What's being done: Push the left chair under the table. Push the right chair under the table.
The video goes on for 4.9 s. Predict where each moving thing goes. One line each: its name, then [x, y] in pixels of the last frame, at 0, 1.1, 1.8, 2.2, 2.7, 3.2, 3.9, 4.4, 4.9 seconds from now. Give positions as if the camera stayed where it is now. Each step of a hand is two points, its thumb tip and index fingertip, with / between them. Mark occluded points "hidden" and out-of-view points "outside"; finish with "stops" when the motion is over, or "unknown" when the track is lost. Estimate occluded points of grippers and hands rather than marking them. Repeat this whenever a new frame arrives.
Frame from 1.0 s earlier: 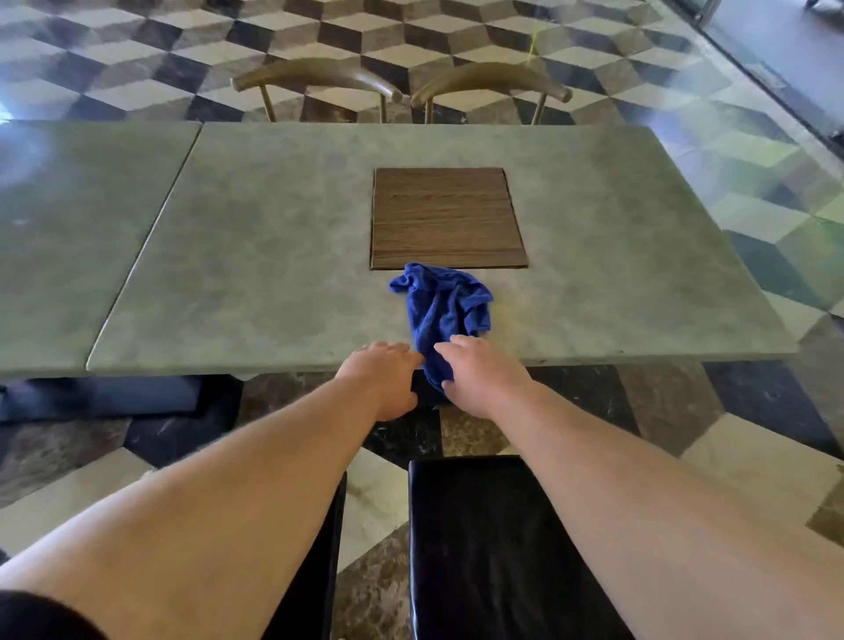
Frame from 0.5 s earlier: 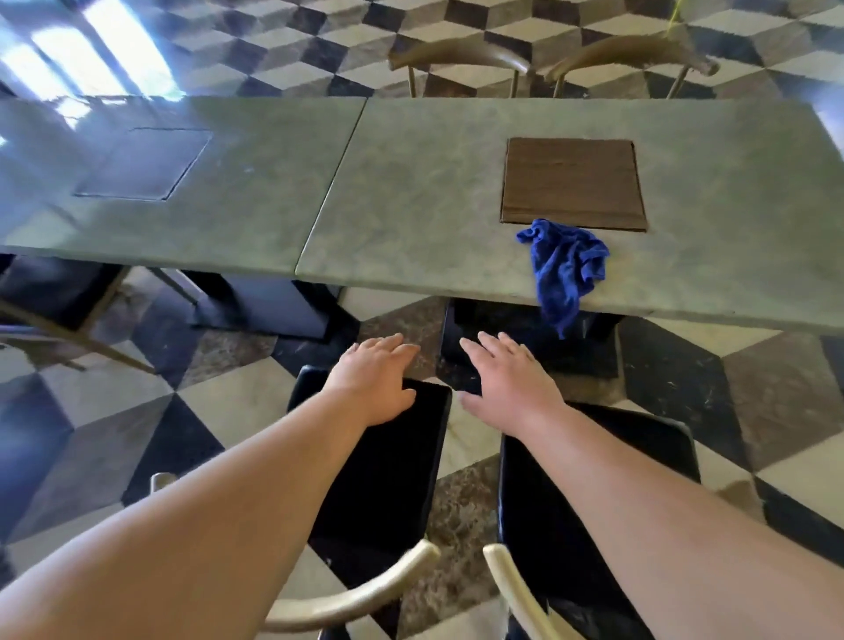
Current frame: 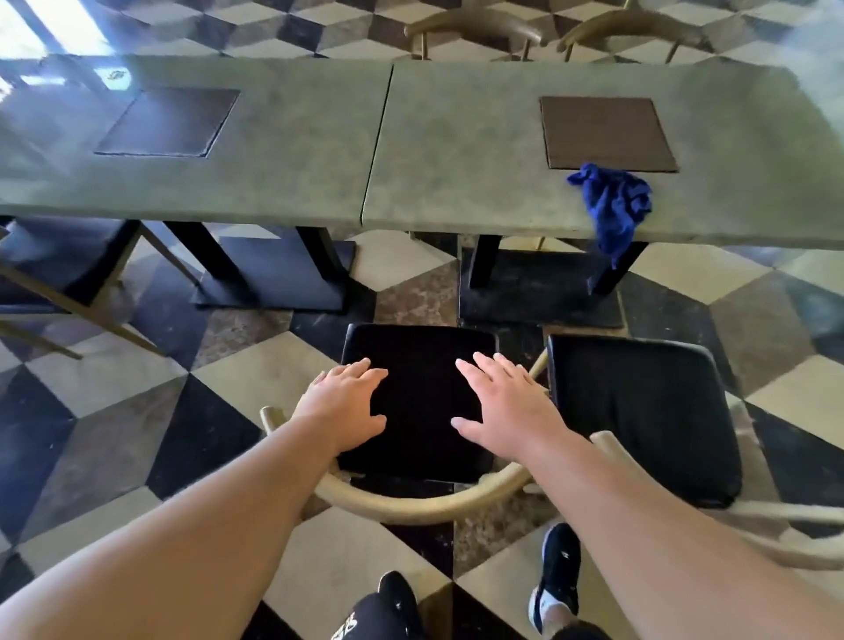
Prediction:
wooden chair with black seat: [419, 406] [424, 372] [436, 325] [437, 318] [429, 317] stops
wooden chair with black seat: [642, 417] [642, 417] [642, 417] [642, 417] [642, 417] [642, 417] [651, 424] [648, 418] [637, 376]
left hand: [386, 415]/[384, 362] [340, 420]/[356, 405] [365, 352]/[380, 335] [427, 358]/[424, 310] [576, 428]/[571, 361] [755, 511]/[735, 436] [736, 553]/[731, 530] [706, 535]/[716, 518] [682, 457]/[690, 443]
right hand: [454, 416]/[462, 356] [443, 443]/[442, 432] [464, 361]/[462, 352] [470, 373]/[470, 311] [605, 444]/[621, 366] [792, 537]/[800, 447] [837, 579]/[817, 542] [838, 552]/[821, 534] [801, 478]/[789, 462]

